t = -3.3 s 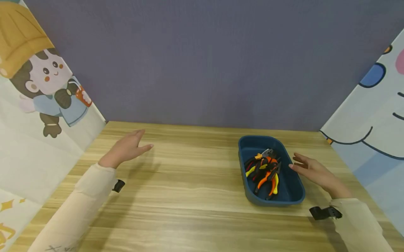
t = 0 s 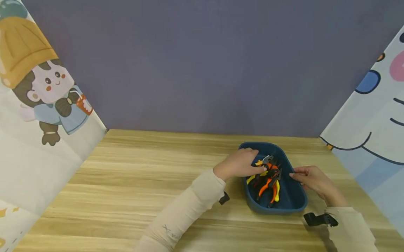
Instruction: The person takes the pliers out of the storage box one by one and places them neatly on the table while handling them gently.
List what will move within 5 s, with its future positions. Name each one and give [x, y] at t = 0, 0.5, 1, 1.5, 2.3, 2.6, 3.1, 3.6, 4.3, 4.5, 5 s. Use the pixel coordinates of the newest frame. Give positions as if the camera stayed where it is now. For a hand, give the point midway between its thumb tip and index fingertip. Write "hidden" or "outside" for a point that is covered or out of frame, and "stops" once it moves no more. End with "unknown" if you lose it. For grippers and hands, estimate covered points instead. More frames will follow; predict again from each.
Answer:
black and orange needle-nose pliers: [268, 172] [268, 172] [268, 172] [272, 178] [271, 178] [272, 177] [271, 174] [258, 171] [236, 167] [231, 168] [225, 173]
left hand: [266, 162] [271, 185] [274, 193] [276, 190] [275, 189] [276, 187] [273, 185] [259, 182] [237, 179] [232, 180] [228, 184]

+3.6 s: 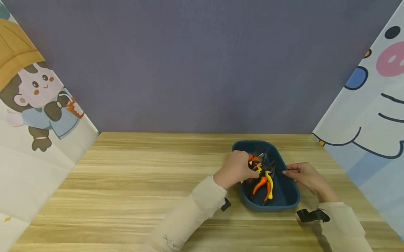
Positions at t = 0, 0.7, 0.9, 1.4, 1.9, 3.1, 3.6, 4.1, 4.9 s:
black and orange needle-nose pliers: [251, 162] [230, 160] [225, 161] [220, 167] [218, 168] [223, 171] [223, 173] [224, 174] [220, 175]
left hand: [254, 175] [232, 173] [228, 174] [224, 178] [221, 179] [226, 183] [228, 186] [229, 187] [227, 182]

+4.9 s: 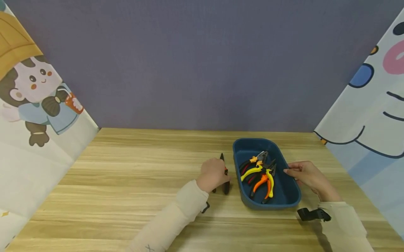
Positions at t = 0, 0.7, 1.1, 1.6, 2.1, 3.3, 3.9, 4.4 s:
left hand: [227, 180] [238, 170] [245, 164] [260, 170] [269, 180] [272, 181] stops

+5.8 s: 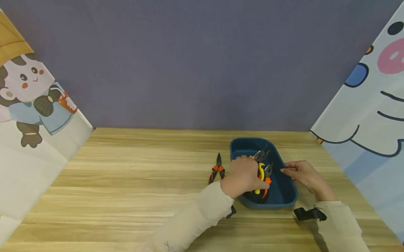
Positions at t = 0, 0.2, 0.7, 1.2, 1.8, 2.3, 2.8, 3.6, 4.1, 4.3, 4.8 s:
yellow needle-nose pliers: [259, 168] [253, 165] [241, 164] [230, 162] [216, 162] [206, 162] [200, 163] [196, 166] stops
left hand: [264, 186] [257, 184] [245, 182] [234, 181] [222, 177] [213, 177] [207, 176] [202, 177] [201, 180] stops

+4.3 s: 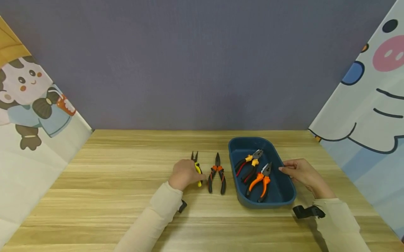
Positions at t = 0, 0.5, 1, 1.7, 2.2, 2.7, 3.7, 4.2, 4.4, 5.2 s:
left hand: [201, 181] [199, 182] [199, 178] [199, 174] [199, 175] [199, 175] [207, 167] [223, 168] [227, 170] [249, 177]

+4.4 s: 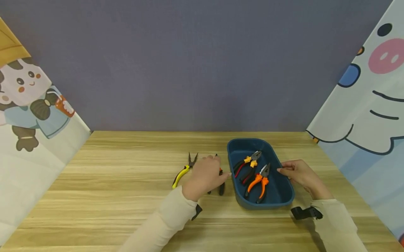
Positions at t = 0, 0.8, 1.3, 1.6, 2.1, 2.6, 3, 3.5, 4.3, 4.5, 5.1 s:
left hand: [226, 171] [247, 178] [255, 182] [256, 187] [261, 190] [266, 194] [266, 198] [268, 195] [265, 197] [265, 197] [264, 193]

